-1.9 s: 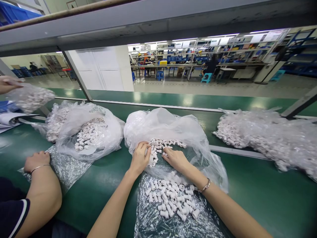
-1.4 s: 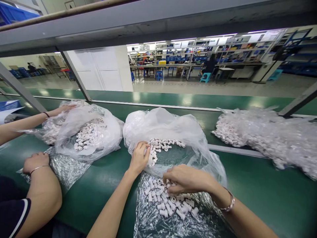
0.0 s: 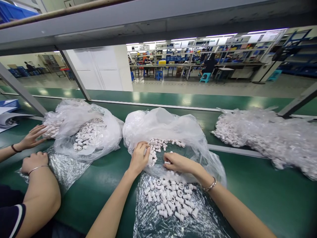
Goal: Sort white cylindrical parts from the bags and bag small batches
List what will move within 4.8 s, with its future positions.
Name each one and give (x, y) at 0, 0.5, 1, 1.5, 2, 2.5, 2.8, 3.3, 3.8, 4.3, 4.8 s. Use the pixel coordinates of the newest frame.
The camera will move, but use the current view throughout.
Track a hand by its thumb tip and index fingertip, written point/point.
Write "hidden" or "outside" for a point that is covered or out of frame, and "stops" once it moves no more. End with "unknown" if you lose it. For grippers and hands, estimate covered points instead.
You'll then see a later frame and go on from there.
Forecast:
handful of white cylindrical parts: hidden hidden (165, 146) (166, 153) (171, 173) hidden hidden hidden hidden hidden hidden
handful of white cylindrical parts: hidden hidden hidden hidden hidden (159, 149) (169, 149) (158, 154) (157, 153) (160, 165) (183, 185)
right hand: (165, 163)/(167, 162) (170, 148)/(173, 146) (166, 145)/(167, 145) (163, 154)/(167, 156) (167, 173)/(169, 174) (161, 151)/(161, 150) (165, 143)/(163, 147) (156, 155)/(158, 156) (156, 153)/(158, 156) (159, 166)/(159, 164) (179, 187)/(178, 183)

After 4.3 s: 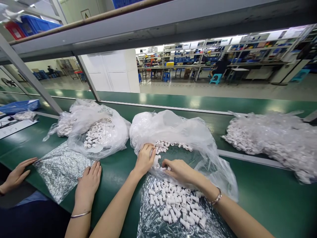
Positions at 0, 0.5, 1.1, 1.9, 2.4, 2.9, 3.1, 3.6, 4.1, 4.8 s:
large translucent bag of white parts: (177, 143) (177, 143) (178, 152) (176, 155) (177, 162) (182, 145) (180, 143) (178, 150) stops
handful of white cylindrical parts: (166, 168) (190, 190) hidden hidden hidden hidden hidden hidden hidden hidden
right hand: (165, 169)/(164, 167) (185, 192)/(185, 188) (202, 181)/(199, 181) (204, 160)/(203, 163) unknown

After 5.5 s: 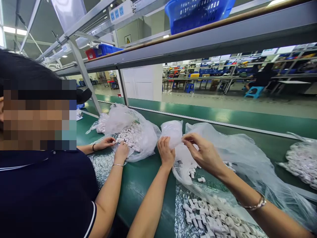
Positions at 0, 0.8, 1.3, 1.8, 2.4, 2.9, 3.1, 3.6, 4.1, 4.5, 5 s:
roll of clear plastic bags: (172, 133) (177, 137) (181, 150) stops
small clear plastic bag: (180, 139) outside hidden hidden outside (189, 167) (167, 152) (165, 151) (165, 154) stops

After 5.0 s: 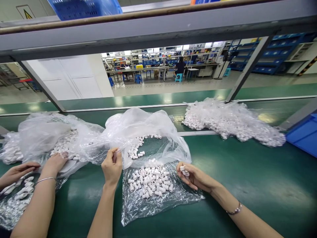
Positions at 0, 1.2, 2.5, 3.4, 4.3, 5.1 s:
small clear plastic bag: (95, 148) (96, 194) (117, 198) (117, 198) (116, 212) (119, 196)
handful of white cylindrical parts: hidden hidden (169, 174) (172, 182) hidden hidden
left hand: (119, 152)/(118, 150) (104, 165)/(106, 160) (104, 182)/(104, 179) (105, 183)/(106, 180) (116, 183)/(116, 176) (105, 180)/(107, 178)
right hand: (180, 166)/(178, 174) (99, 187)/(95, 180) (167, 175)/(171, 173) (171, 178)/(171, 186) (114, 194)/(112, 196) (167, 168)/(168, 173)

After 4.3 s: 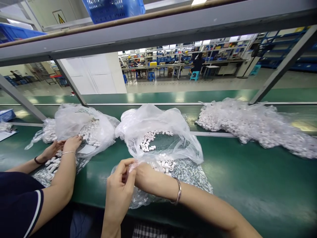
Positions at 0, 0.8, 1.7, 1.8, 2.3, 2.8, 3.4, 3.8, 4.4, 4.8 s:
small clear plastic bag: (134, 190) (136, 179) (136, 180) (136, 180) (136, 180) (132, 185) (134, 180) stops
handful of white cylindrical parts: hidden (180, 167) (170, 174) (175, 171) (172, 172) hidden hidden hidden hidden hidden
handful of white cylindrical parts: hidden hidden hidden hidden hidden hidden (169, 177) (176, 188) (164, 190) (180, 182)
left hand: (134, 167)/(134, 162) (126, 163)/(125, 163) (125, 164)/(124, 164) (125, 164)/(124, 165) (125, 165)/(124, 165) (134, 166)/(133, 161) (124, 164)/(123, 162) (126, 163)/(126, 163) stops
right hand: (131, 177)/(128, 179) (179, 164)/(179, 169) (171, 175)/(174, 176) (176, 170)/(177, 175) (173, 172)/(172, 171) (135, 175)/(136, 175) (170, 176)/(169, 175) (172, 186)/(171, 185) (164, 192)/(166, 190) (175, 173)/(174, 183)

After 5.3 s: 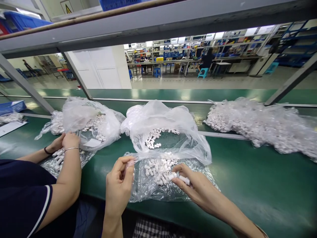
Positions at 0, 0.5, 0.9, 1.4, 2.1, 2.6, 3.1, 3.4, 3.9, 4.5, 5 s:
small clear plastic bag: (143, 177) (140, 178) (141, 177) (142, 177) (141, 178) (141, 178) (141, 178) (138, 183) (141, 176) stops
handful of white cylindrical parts: (180, 178) (134, 165) (134, 166) (135, 166) (134, 167) (134, 168) (133, 167) hidden hidden hidden hidden
handful of white cylindrical parts: hidden hidden (176, 160) (170, 172) (168, 178) (172, 169) (180, 170) (164, 170) (133, 168) stops
left hand: (134, 162)/(134, 161) (129, 162)/(127, 159) (131, 162)/(131, 160) (132, 162)/(131, 159) (130, 162)/(130, 161) (130, 162)/(130, 161) (132, 162)/(132, 162) (137, 161)/(137, 159) (130, 159)/(130, 158) (129, 161)/(129, 159) (127, 162)/(128, 160)
right hand: (172, 180)/(171, 175) (164, 161)/(162, 161) (176, 161)/(178, 162) (169, 174)/(172, 174) (168, 179)/(172, 181) (170, 169)/(170, 168) (173, 171)/(172, 168) (135, 174)/(136, 173) (168, 179)/(166, 177) (164, 175)/(166, 173) (163, 183)/(165, 181)

